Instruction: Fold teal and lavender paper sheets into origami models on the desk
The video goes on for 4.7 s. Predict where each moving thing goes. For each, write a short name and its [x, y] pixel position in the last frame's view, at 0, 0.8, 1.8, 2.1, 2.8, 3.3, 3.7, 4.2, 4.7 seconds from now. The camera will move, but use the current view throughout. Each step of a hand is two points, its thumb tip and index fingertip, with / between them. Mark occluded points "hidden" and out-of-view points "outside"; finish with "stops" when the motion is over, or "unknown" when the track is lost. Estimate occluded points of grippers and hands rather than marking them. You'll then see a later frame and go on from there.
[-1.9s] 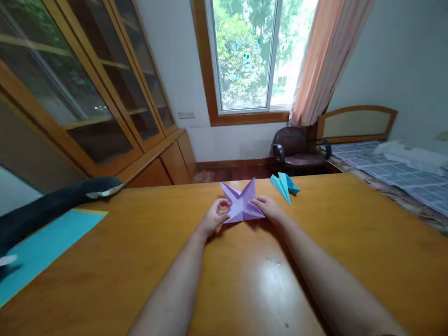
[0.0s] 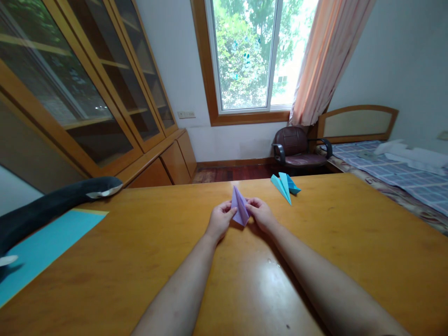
lavender origami paper: [239, 208] [239, 210] [239, 207] [239, 206] [245, 218] [247, 226] [248, 227] [235, 210] [238, 211]
left hand: [240, 208]/[241, 205] [241, 209]/[234, 205] [236, 212]/[239, 211] [238, 212]/[236, 204] [247, 217]/[238, 204] [249, 226]/[245, 209] [250, 229]/[246, 213] [239, 208]/[230, 201] [243, 214]/[236, 203]
right hand: [244, 205]/[249, 208] [242, 208]/[244, 211] [242, 214]/[235, 209] [239, 212]/[235, 210] [242, 214]/[241, 213] [246, 207]/[251, 209] [249, 202]/[253, 207] [238, 215]/[238, 209] [240, 213]/[241, 208]

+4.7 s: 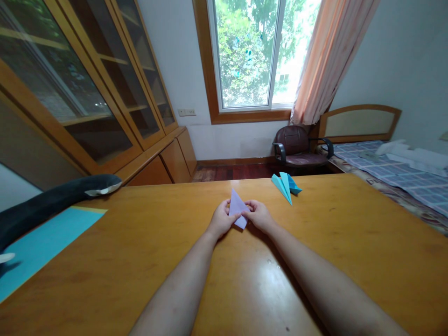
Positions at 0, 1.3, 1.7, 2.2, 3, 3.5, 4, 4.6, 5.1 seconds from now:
left hand: [244, 214]/[236, 202] [236, 211]/[231, 209] [234, 215]/[234, 213] [238, 213]/[238, 214] [239, 211]/[235, 200] [238, 211]/[232, 203] [237, 212]/[237, 208] [238, 208]/[238, 209] [241, 211]/[237, 203]
right hand: [241, 213]/[241, 208] [246, 208]/[248, 203] [249, 211]/[249, 209] [243, 213]/[243, 214] [243, 212]/[245, 194] [243, 212]/[242, 201] [243, 213]/[242, 211] [244, 206]/[244, 208] [240, 216]/[240, 209]

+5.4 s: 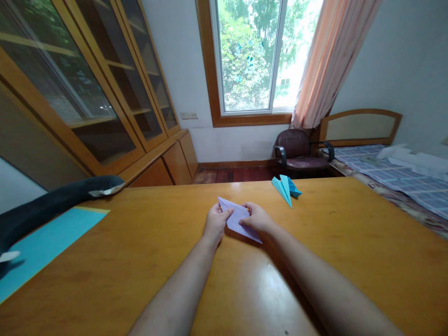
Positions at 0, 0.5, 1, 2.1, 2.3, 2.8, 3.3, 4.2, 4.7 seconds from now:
left hand: [236, 209]/[230, 205] [225, 209]/[219, 202] [223, 215]/[223, 212] [241, 225]/[241, 225] [241, 222]/[240, 226] [241, 218]/[238, 223] [240, 218]/[239, 222] [232, 222]/[239, 223] [236, 222]/[237, 222]
right hand: [240, 224]/[238, 213] [254, 216]/[251, 206] [255, 211]/[253, 212] [246, 224]/[243, 223] [246, 223]/[246, 222] [245, 217]/[248, 221] [244, 218]/[246, 219] [255, 216]/[249, 219] [252, 217]/[248, 219]

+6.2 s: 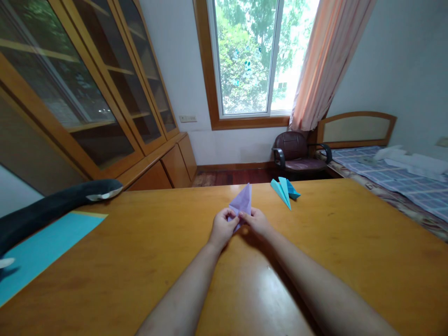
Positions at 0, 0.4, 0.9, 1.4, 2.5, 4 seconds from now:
lavender origami paper: [242, 205] [252, 201] [247, 205] [239, 216] stops
left hand: [241, 216]/[234, 219] [243, 223]/[244, 214] [233, 215]/[227, 200] [239, 225]/[245, 219] [232, 219]/[230, 222] [230, 229]/[231, 226]
right hand: [238, 214]/[237, 215] [249, 203]/[248, 206] [256, 208]/[251, 206] [242, 223]/[239, 220] [243, 219]/[244, 222] [252, 231]/[252, 230]

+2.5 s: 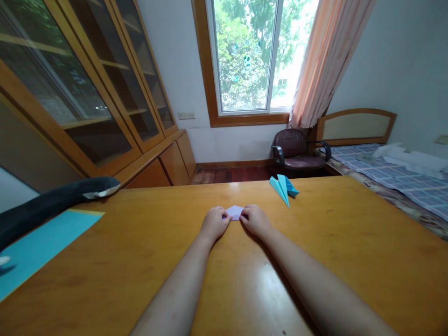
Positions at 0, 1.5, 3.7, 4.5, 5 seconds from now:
left hand: [230, 216]/[228, 220] [228, 226]/[229, 223] [237, 229]/[239, 225] [236, 219]/[235, 223] [235, 220]/[237, 223]
right hand: [241, 216]/[242, 219] [250, 229]/[250, 227] unknown

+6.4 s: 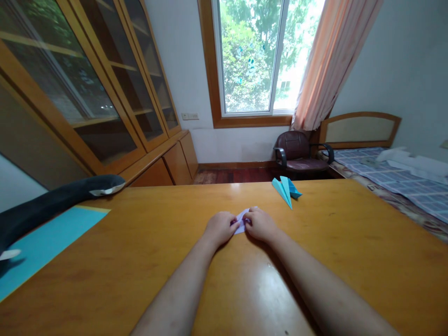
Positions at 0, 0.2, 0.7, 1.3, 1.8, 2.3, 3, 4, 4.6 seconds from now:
lavender origami paper: [241, 222] [239, 222] [239, 225] [238, 227] [234, 217] [240, 211] [239, 210] [240, 220] [240, 218]
left hand: [239, 224]/[236, 226] [239, 223]/[236, 221] [237, 222]/[237, 222] [235, 223]/[237, 218] [232, 214]/[228, 208] [239, 211]/[235, 206] [223, 207]/[220, 202] [240, 229]/[239, 228] [241, 221]/[238, 226]
right hand: [247, 221]/[246, 223] [244, 221]/[245, 223] [243, 222]/[243, 223] [244, 222]/[243, 224] [240, 214]/[245, 200] [239, 214]/[238, 217] [250, 213]/[245, 212] [245, 225]/[244, 227] [246, 219]/[246, 223]

